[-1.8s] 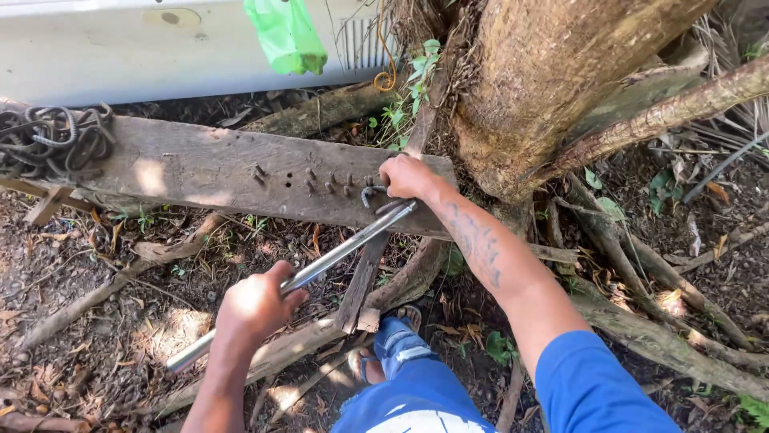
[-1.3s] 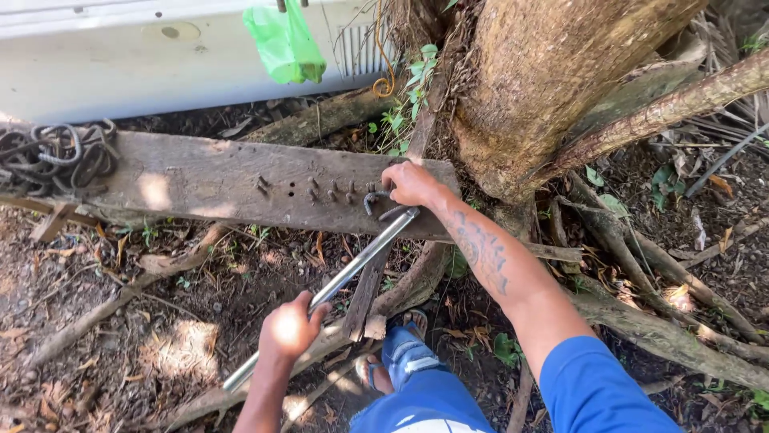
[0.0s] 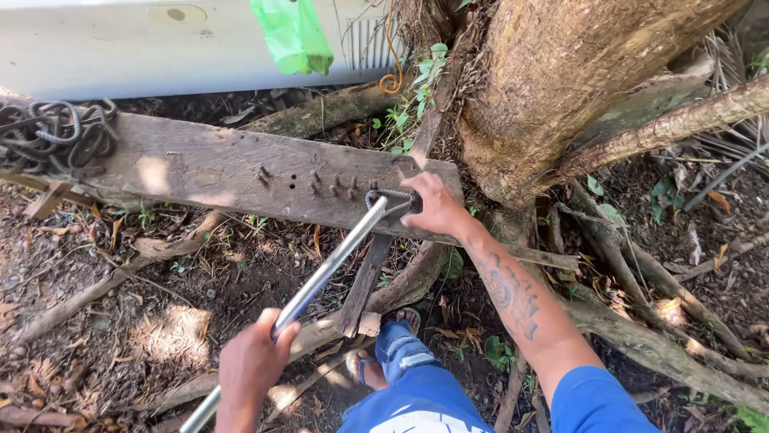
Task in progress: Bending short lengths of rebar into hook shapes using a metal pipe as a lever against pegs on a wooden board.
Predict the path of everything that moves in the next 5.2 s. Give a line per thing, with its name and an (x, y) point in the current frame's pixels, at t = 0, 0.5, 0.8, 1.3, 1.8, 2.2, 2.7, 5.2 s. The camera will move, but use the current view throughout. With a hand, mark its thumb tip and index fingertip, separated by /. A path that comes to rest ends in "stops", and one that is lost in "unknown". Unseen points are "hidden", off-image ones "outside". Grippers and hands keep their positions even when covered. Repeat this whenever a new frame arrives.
silver metal pipe: (286, 318) (297, 319) (322, 280) (354, 287) (334, 279) (319, 281) (305, 293) (317, 302)
bent rebar hook: (394, 200) (397, 215) (413, 218) (414, 208) (412, 200) (399, 205) (398, 204) (395, 197)
left hand: (294, 326)/(282, 334) (313, 324)/(296, 312) (321, 292)/(315, 291) (348, 311)/(337, 298) (337, 296)/(323, 280) (327, 287)/(316, 279) (318, 293)/(303, 294) (312, 349)/(303, 341)
right hand: (405, 226)/(403, 185) (408, 237)/(402, 195) (423, 243)/(419, 198) (423, 221)/(423, 184) (433, 202)/(435, 189) (426, 199)/(425, 194) (419, 201)/(424, 196) (404, 198)/(403, 182)

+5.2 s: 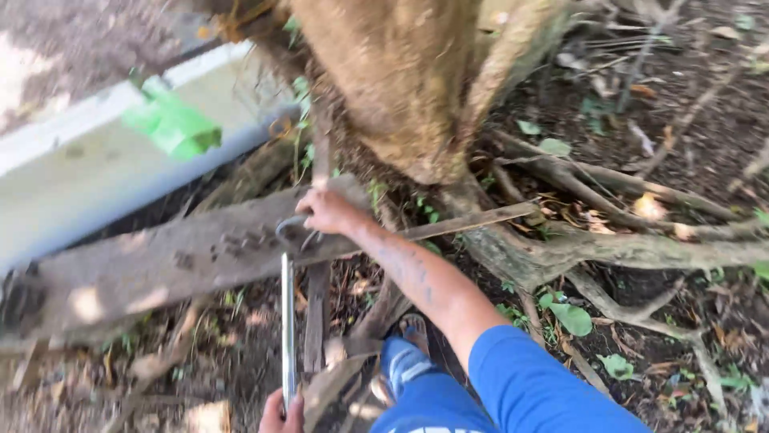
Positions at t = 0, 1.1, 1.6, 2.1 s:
silver metal pipe: (288, 351) (295, 332) (279, 353) (289, 345)
left hand: (299, 396)/(291, 391) (303, 372)/(296, 368) (283, 367)/(271, 366) (290, 365)/(288, 367)
right hand: (305, 225)/(298, 212) (309, 224)/(305, 222) (292, 216)/(304, 219) (299, 218)/(309, 224)

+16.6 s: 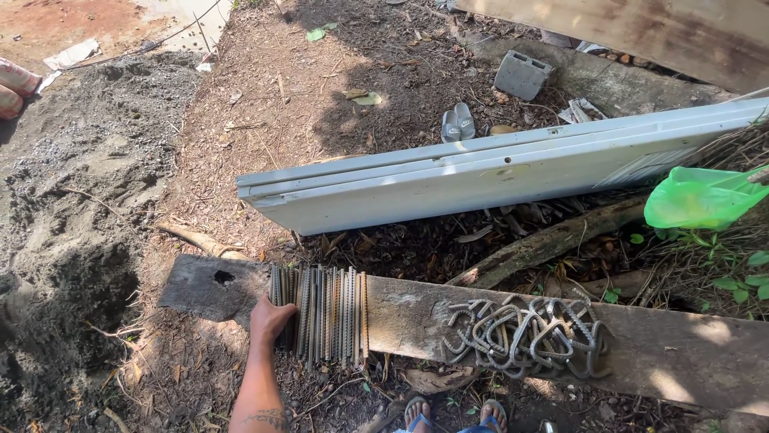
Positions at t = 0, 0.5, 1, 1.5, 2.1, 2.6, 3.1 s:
bundle of short straight rebar rods: (279, 303) (270, 316) (403, 290) (655, 387) (704, 381) stops
left hand: (290, 311)/(276, 305) (281, 323)/(273, 317) (402, 315)/(395, 288) (657, 401)/(655, 371) (689, 405)/(709, 358) (666, 393)/(711, 377) (676, 397)/(706, 381)

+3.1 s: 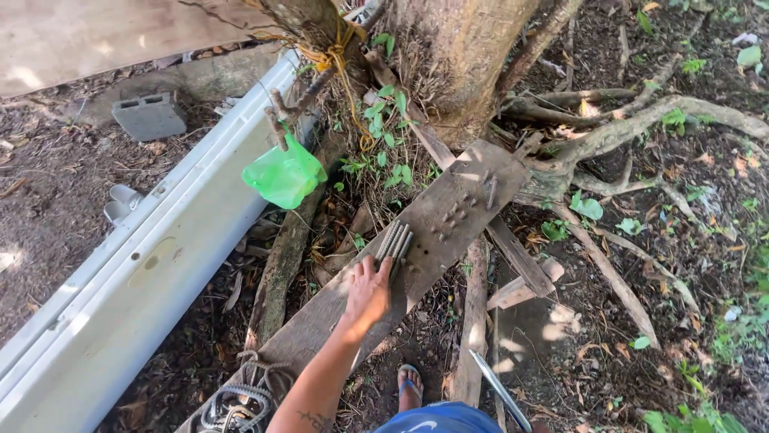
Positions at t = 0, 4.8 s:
silver metal pipe: (502, 392) (441, 424)
bundle of short straight rebar rods: (388, 257) (435, 225)
right hand: (505, 421)/(516, 409) outside

